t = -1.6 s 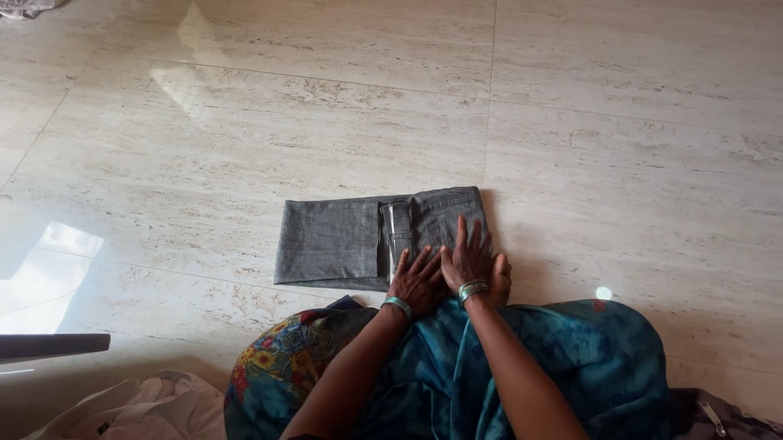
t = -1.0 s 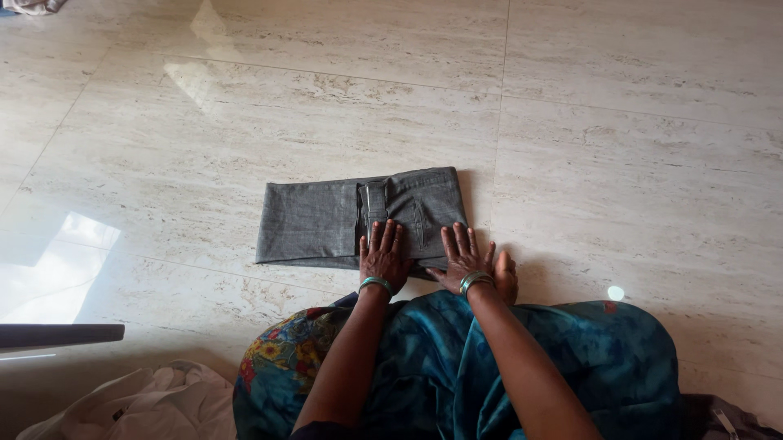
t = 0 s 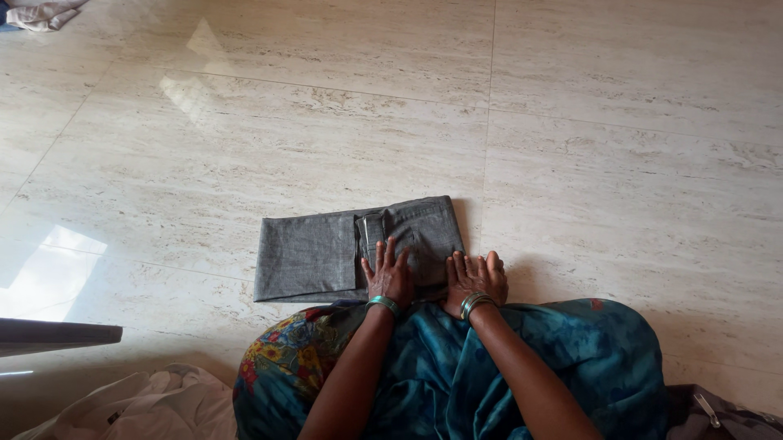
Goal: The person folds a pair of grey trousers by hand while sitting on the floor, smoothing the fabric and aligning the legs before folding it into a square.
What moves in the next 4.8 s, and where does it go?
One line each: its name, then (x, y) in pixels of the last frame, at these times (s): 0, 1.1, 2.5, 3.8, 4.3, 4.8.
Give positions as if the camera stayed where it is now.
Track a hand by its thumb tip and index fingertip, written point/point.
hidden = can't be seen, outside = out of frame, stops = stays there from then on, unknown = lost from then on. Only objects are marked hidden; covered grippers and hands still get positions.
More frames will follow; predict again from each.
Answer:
right hand: (438, 299)/(450, 257) (403, 250)/(410, 220) (415, 233)/(426, 202) (406, 251)/(413, 220) (431, 228)/(453, 204) (404, 253)/(410, 221)

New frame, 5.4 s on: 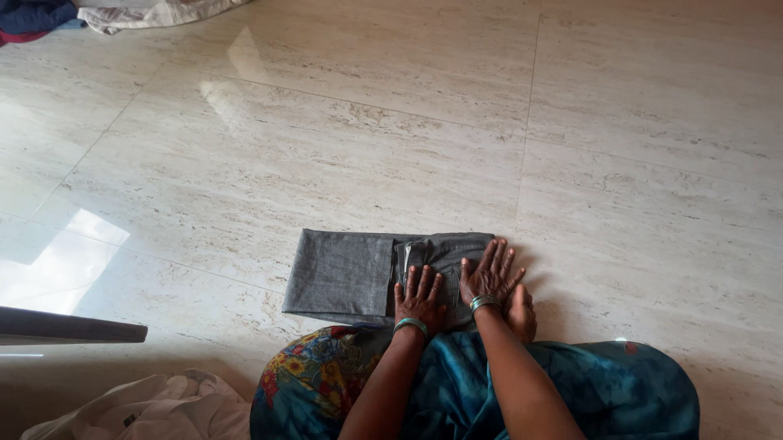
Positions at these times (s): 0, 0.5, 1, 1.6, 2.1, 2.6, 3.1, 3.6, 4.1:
grey trousers: (394, 277) (391, 280) (394, 278) (392, 272) (395, 264) (403, 263) (444, 268) (444, 265) (448, 270)
left hand: (444, 306)/(438, 273) (444, 307)/(435, 275) (443, 308)/(438, 275) (331, 273)/(323, 260) (303, 280)/(290, 279) (314, 253)/(311, 250) (479, 315)/(481, 288) (414, 291)/(389, 261) (412, 290)/(398, 256)
right hand: (465, 260)/(497, 242) (436, 279)/(453, 249) (452, 265)/(474, 242) (401, 318)/(404, 276) (390, 307)/(403, 264) (388, 304)/(404, 262) (524, 271)/(503, 261) (470, 283)/(496, 259) (460, 308)/(478, 277)

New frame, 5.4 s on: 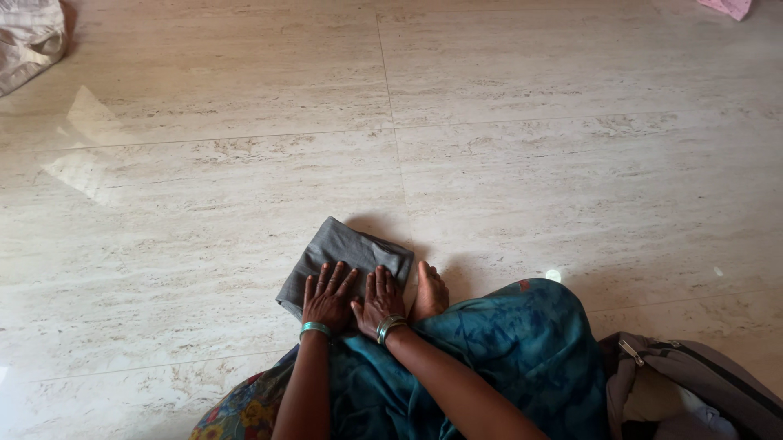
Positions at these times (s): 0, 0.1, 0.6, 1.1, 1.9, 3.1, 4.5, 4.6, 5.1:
grey trousers: (345, 269) (341, 272) (343, 278) (343, 281) (329, 275) (328, 279) (326, 284) stops
left hand: (354, 298)/(352, 269) (348, 297)/(345, 272) (346, 291)/(323, 267) (346, 295)/(325, 268) (332, 274)/(314, 249) (350, 281)/(329, 255) (320, 289)/(298, 269) stops
right hand: (353, 303)/(372, 271) (355, 312)/(370, 279) (353, 302)/(361, 294) (337, 281)/(336, 249) (359, 287)/(371, 254) (359, 291)/(371, 256) (319, 279)/(331, 242) (321, 279)/(334, 241) (346, 304)/(358, 265)

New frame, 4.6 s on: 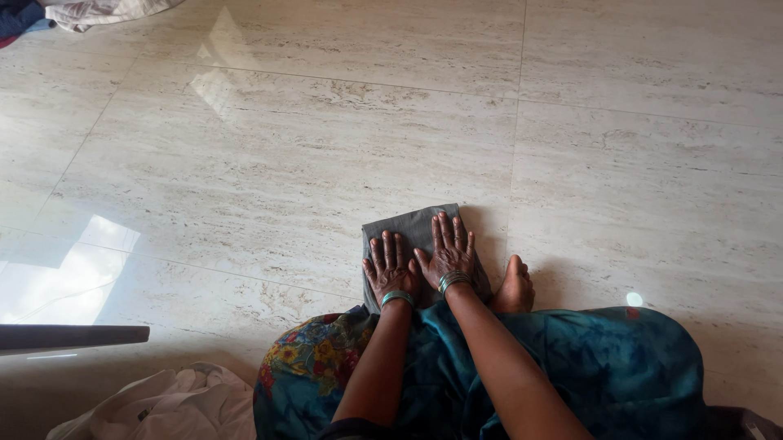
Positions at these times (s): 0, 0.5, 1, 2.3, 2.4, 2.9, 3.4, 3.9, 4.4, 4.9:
left hand: (413, 260)/(395, 234) (411, 261)/(393, 232) (445, 267)/(433, 237) (416, 271)/(401, 240) (419, 269)/(400, 240) (419, 263)/(401, 233) (431, 272)/(424, 239) (394, 270)/(361, 251) (385, 274)/(349, 267) (390, 274)/(374, 277)
right hand: (416, 250)/(436, 215) (435, 281)/(455, 244) (440, 287)/(456, 254) (391, 268)/(392, 237) (398, 256)/(402, 226) (431, 255)/(449, 224) (420, 269)/(431, 236) (443, 271)/(472, 242) (444, 268)/(471, 244) (444, 276)/(453, 257)

